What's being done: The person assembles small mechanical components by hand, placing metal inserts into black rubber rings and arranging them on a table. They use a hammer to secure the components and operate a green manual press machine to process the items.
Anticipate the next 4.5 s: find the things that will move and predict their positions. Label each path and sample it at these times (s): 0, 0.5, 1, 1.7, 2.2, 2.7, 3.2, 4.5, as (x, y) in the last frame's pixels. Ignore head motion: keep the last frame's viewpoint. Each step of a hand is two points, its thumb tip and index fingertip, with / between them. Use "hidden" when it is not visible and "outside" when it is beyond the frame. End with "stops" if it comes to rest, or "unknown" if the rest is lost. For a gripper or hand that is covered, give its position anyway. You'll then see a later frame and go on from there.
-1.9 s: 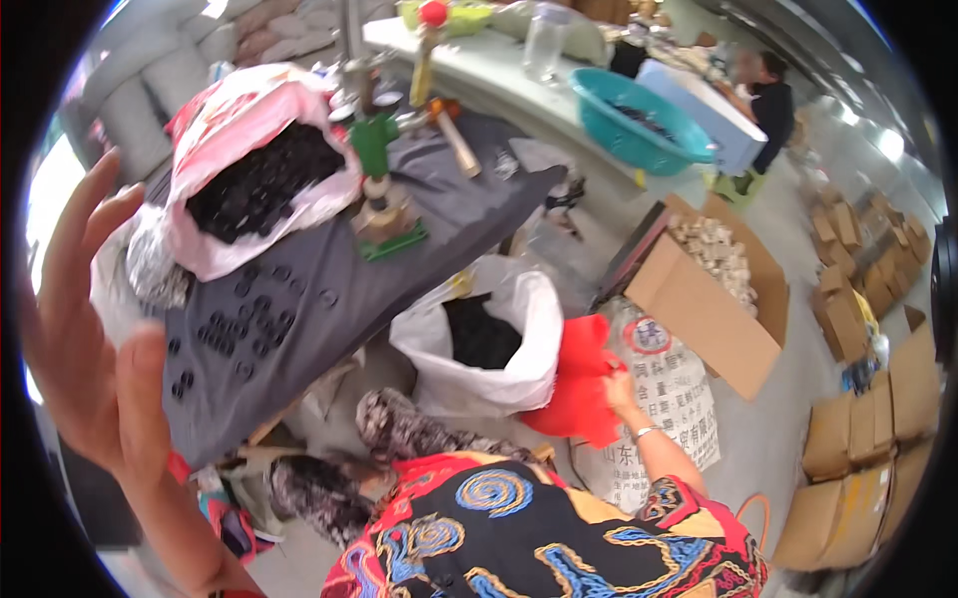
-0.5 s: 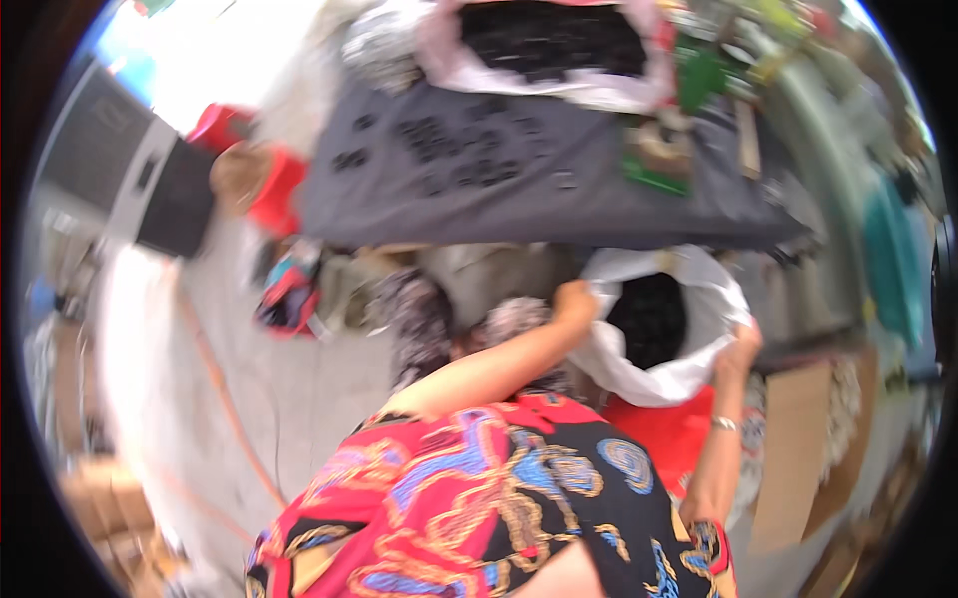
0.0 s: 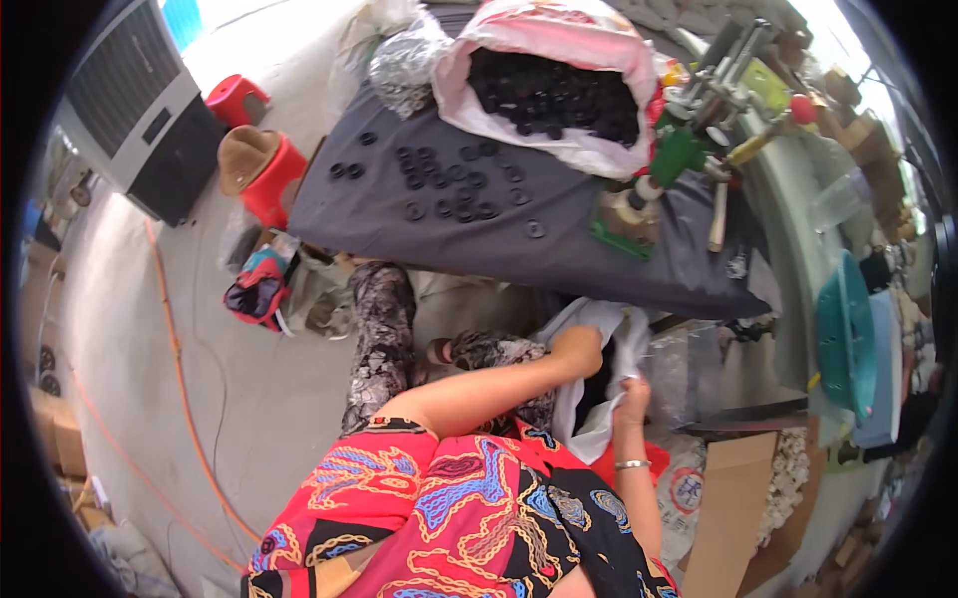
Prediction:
white sack of black parts: (599, 377) (595, 388) (627, 394) (627, 396) (620, 398) stops
left hand: (590, 354)/(591, 347) (590, 359)/(593, 352) (558, 370)/(564, 354) (410, 194)/(395, 163) (414, 197)/(398, 168) (416, 203)/(400, 177) (540, 301)/(562, 259) (537, 287)/(573, 247)
right hand: (623, 378)/(619, 365) (627, 409)/(624, 402) (702, 426)/(705, 421) (562, 351)/(549, 359) (542, 331)/(527, 347) (503, 344)/(483, 338) (529, 450)/(523, 457) (588, 414)/(585, 421)

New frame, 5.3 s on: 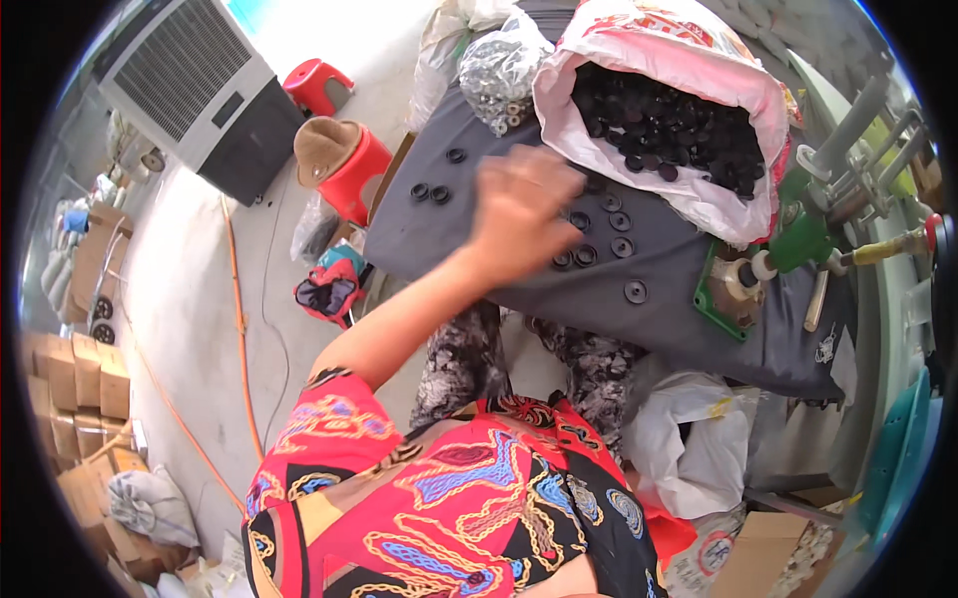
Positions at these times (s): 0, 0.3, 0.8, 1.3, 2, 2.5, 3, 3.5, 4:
left hand: (564, 242)/(571, 191) (477, 183)/(463, 152) (546, 56)/(519, 52) (502, 50)/(507, 48) (518, 33)/(517, 46) (530, 46)/(527, 51) (524, 44)/(525, 53) (480, 29)/(482, 42) (487, 15)/(489, 14)
right hand: (634, 461)/(634, 463) (616, 448)/(618, 450) (584, 85)/(576, 86) (539, 46)/(544, 50) (523, 35)/(522, 45) (528, 42)/(533, 44) (528, 46)/(528, 51) (563, 45)/(566, 44) (566, 37)/(569, 25)

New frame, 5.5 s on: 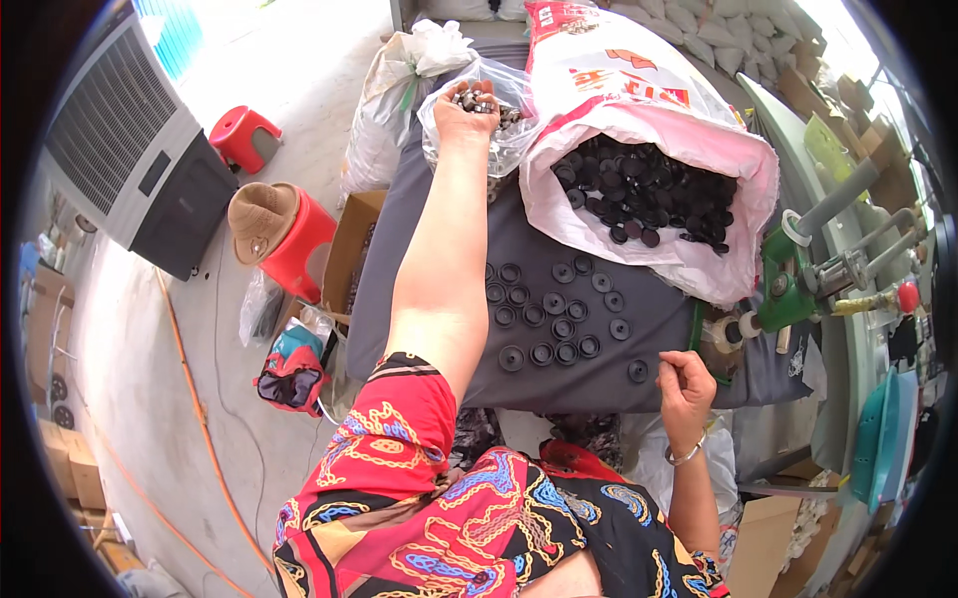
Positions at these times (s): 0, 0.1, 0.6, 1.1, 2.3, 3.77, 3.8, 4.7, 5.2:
handful of metal bearings: (473, 100) (471, 100) (495, 289) (482, 381) (467, 385) (457, 407) (458, 407) (492, 418) (511, 423)
small metal bearing: hidden hidden hidden (571, 331) (555, 297) stops
left hand: (457, 86)/(462, 84) (458, 85)/(463, 83) (475, 258)/(488, 259) (465, 348)/(475, 351) (447, 354)/(458, 354) (437, 378)/(451, 379) (438, 377)/(453, 379) (494, 391)/(524, 410) (497, 383)/(518, 402)
right hand: (665, 364)/(664, 358) (658, 349)/(657, 342) (514, 315)/(526, 308) (566, 350)/(572, 330) (546, 325)/(549, 310) (518, 358)/(518, 345) (517, 357)/(517, 344) (510, 433)/(511, 425) (592, 341)/(588, 325)

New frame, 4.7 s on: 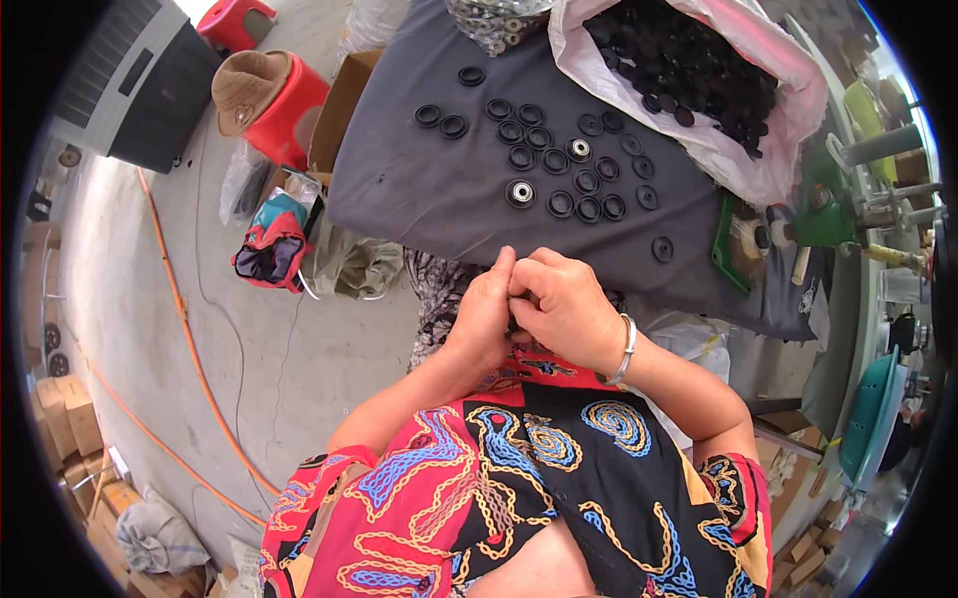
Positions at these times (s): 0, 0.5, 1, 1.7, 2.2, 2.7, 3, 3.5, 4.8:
handful of metal bearings: (496, 278) (517, 286) (514, 274) (519, 269) (543, 303) (529, 280) (527, 274) (525, 269) (552, 299)
small metal bearing: hidden (619, 189) (607, 130) (588, 124) stops
small metal bearing: hidden hidden hidden hidden (550, 275) (641, 144) (634, 141) (628, 142) (636, 141)
left hand: (500, 246)/(533, 274) (505, 236)/(528, 261) (504, 227)/(525, 245) (502, 220)/(541, 236) (526, 234)/(559, 266) (513, 224)/(556, 249) (513, 220)/(553, 242) (509, 219)/(548, 237) (544, 237)/(572, 265)
right hand: (518, 296)/(519, 286) (620, 202)/(618, 183) (608, 141)/(604, 123) (592, 133)/(589, 114) (557, 286)/(547, 266) (639, 151)/(642, 139) (633, 148)/(636, 137) (630, 149)/(632, 137) (572, 287)/(567, 274)

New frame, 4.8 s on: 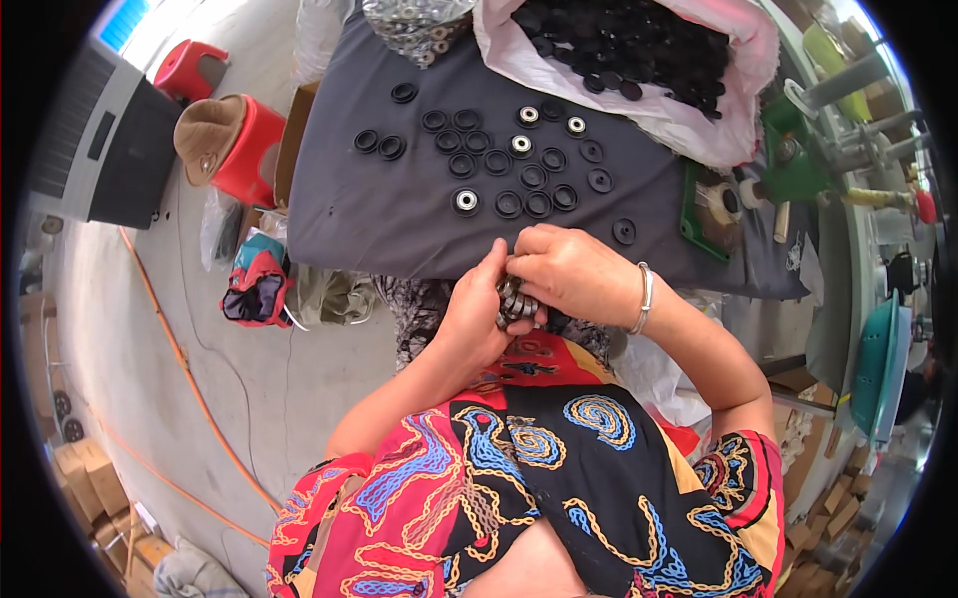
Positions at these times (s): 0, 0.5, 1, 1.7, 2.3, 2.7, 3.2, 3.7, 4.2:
handful of metal bearings: (515, 303) (545, 312) (536, 290) (494, 287) (496, 281) (499, 275) (493, 292) (536, 260) (532, 309)
small metal bearing: hidden hidden hidden (613, 151) (593, 149) (595, 149) (614, 171) stops
left hand: (497, 242)/(531, 266) (529, 245)/(557, 276) (536, 243)/(550, 264) (495, 253)/(512, 246) (489, 243)/(509, 242) (487, 235)/(514, 234) (495, 256)/(510, 242) (539, 231)/(547, 242) (540, 271)/(546, 274)
right hand: (531, 288)/(524, 276) (555, 287)/(544, 273) (544, 260)/(531, 241) (617, 163)/(614, 148) (598, 157)/(597, 148) (599, 156)/(605, 148) (529, 296)/(524, 279) (544, 263)/(543, 251) (568, 273)/(565, 261)

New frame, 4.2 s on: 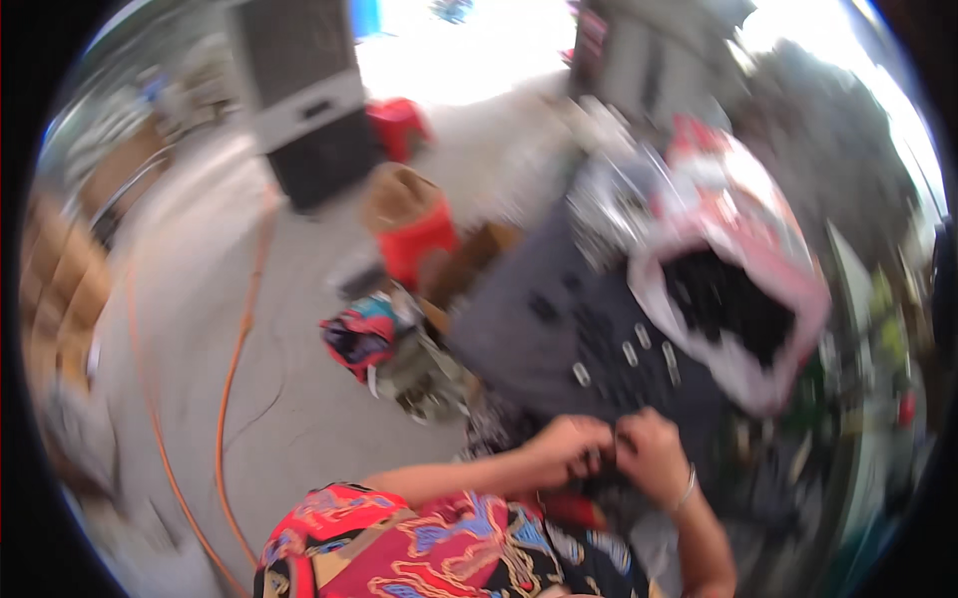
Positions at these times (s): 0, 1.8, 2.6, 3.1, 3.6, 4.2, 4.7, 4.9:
handful of metal bearings: (590, 460) (621, 470) (608, 479) (594, 465) (597, 465) (587, 462) (524, 378) (533, 397)
left hand: (609, 437)/(612, 441) (636, 428)/(639, 456) (629, 448)/(629, 467) (608, 430)/(618, 450) (607, 427)/(626, 449) (594, 423)/(618, 437) (531, 336)/(539, 359) (536, 350)/(541, 374)
right hand: (628, 444)/(630, 434) (627, 457)/(628, 448) (636, 469)/(640, 453) (687, 467)/(690, 455) (683, 457)/(688, 447) (609, 468)/(618, 446) (649, 377)/(653, 363) (663, 414)/(671, 402)

